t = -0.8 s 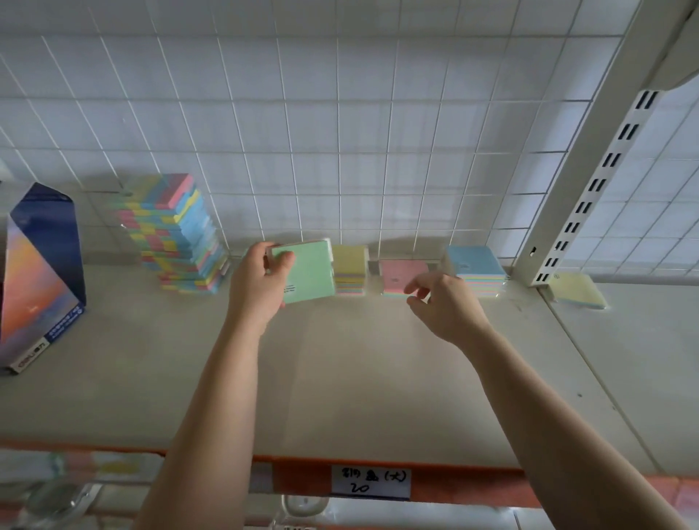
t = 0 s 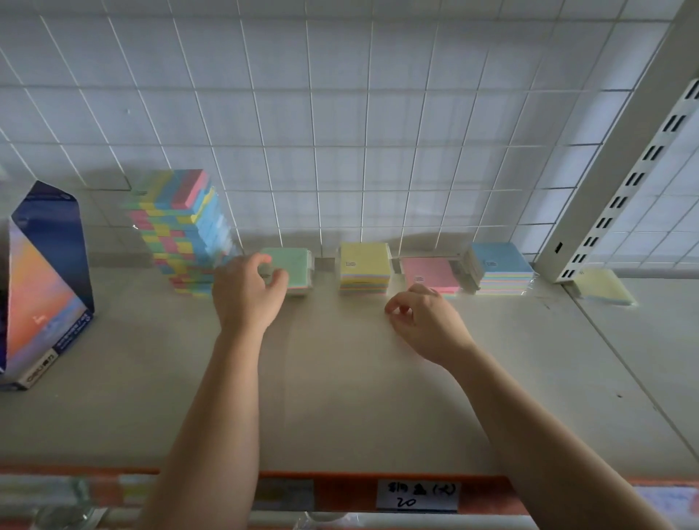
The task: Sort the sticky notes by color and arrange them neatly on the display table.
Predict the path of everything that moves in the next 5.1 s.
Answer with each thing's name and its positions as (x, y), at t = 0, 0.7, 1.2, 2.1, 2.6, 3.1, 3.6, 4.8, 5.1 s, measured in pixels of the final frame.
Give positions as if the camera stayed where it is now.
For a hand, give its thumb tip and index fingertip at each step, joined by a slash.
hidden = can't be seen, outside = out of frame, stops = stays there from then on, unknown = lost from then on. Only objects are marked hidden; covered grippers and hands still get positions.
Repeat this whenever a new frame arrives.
yellow sticky note pad: (603, 285) (603, 285) (603, 285) (603, 285) (603, 285) (601, 278) (616, 298) (394, 281) (379, 263)
left hand: (277, 271)/(267, 261) (305, 271)/(269, 255) (304, 272)/(270, 258) (521, 280)/(507, 285) (581, 287)/(560, 293) (569, 299)/(557, 305) (566, 303)/(556, 309) (362, 309)/(357, 306) (353, 309)/(351, 305)
right hand: (395, 314)/(387, 313) (395, 313)/(388, 313) (396, 314)/(387, 312) (557, 291)/(549, 289) (601, 286)/(614, 285) (583, 294)/(615, 270) (638, 301)/(638, 265) (415, 273)/(414, 258) (399, 251)/(406, 250)

